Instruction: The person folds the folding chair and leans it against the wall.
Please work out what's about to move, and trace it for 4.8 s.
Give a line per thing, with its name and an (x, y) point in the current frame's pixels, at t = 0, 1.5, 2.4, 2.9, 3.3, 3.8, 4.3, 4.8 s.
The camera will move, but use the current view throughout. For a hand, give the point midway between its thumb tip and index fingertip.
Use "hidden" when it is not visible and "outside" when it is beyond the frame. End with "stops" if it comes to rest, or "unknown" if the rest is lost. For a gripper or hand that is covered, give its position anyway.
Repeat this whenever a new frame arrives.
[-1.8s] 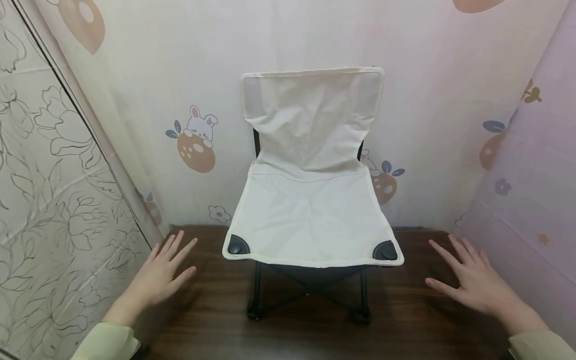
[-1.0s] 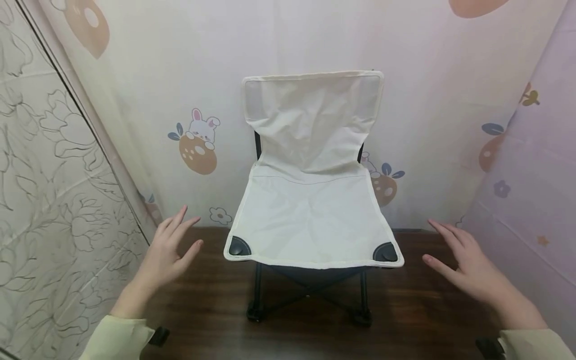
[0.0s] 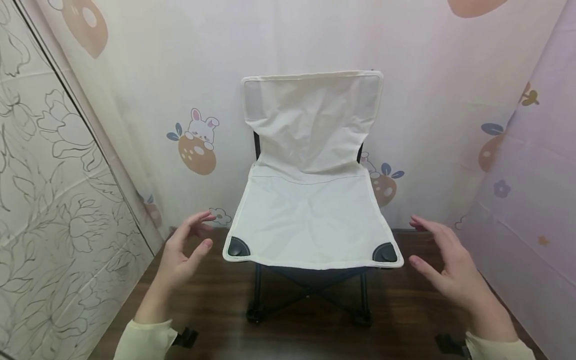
left hand: (216, 228) (239, 253) (243, 255) stops
right hand: (423, 240) (393, 258) stops

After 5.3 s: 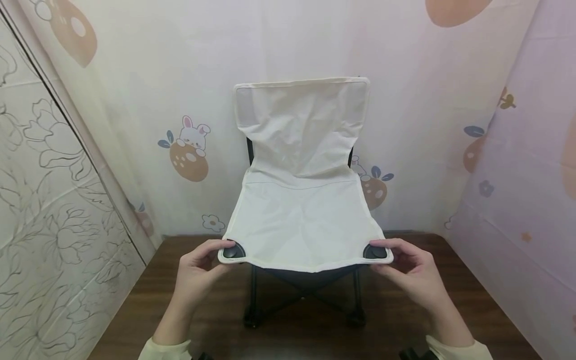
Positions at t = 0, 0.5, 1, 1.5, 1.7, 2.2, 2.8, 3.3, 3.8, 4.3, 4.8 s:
left hand: (241, 257) (240, 254) (242, 252) (244, 251) (243, 251) (244, 249) (246, 248) (246, 248) (247, 247) stops
right hand: (384, 258) (383, 255) (383, 254) (382, 251) (382, 251) (381, 250) (380, 249) (381, 246) (380, 245) stops

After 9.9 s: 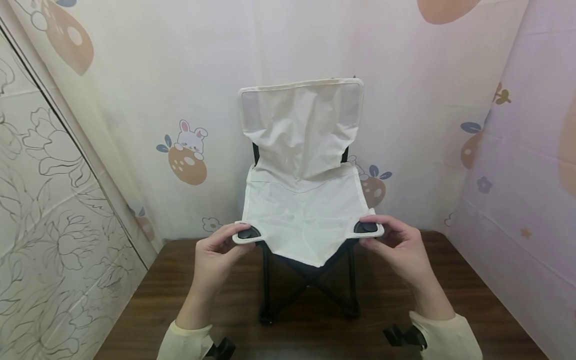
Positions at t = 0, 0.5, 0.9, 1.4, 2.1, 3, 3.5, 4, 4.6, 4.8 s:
left hand: (258, 238) (260, 236) (260, 235) (261, 233) (262, 232) (265, 230) stops
right hand: (373, 232) (373, 230) (372, 230) (370, 229) (369, 227) (368, 226) stops

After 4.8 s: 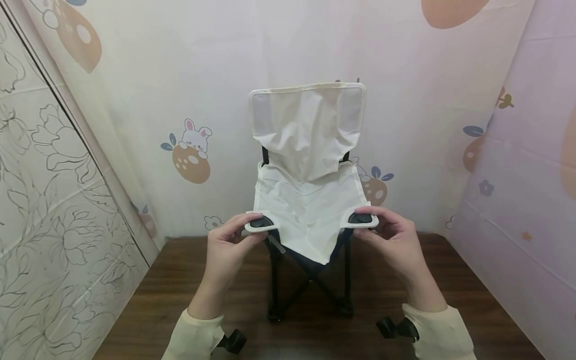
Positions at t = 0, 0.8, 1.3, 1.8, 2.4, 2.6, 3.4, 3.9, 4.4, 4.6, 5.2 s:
left hand: (271, 226) (272, 225) (272, 225) (273, 224) (274, 223) (274, 222) (275, 221) (276, 220) (277, 219) stops
right hand: (368, 224) (365, 222) (364, 221) (363, 220) (361, 220) (361, 220) (357, 219) (356, 218) (355, 217) stops

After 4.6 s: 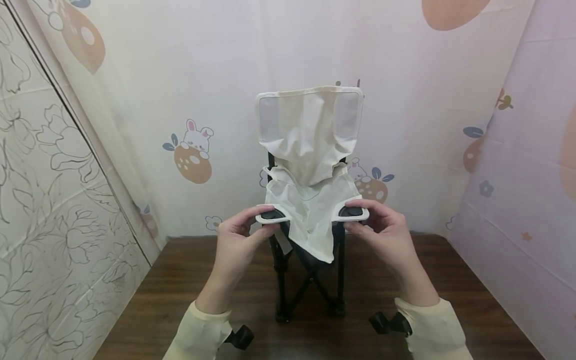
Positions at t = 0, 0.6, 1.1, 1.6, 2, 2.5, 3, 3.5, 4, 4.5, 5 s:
left hand: (283, 219) (285, 217) (286, 218) (287, 216) (288, 216) (289, 215) (289, 214) (292, 213) stops
right hand: (357, 216) (355, 216) (354, 215) (353, 215) (353, 214) (351, 213) (348, 213) (346, 212) (345, 211) stops

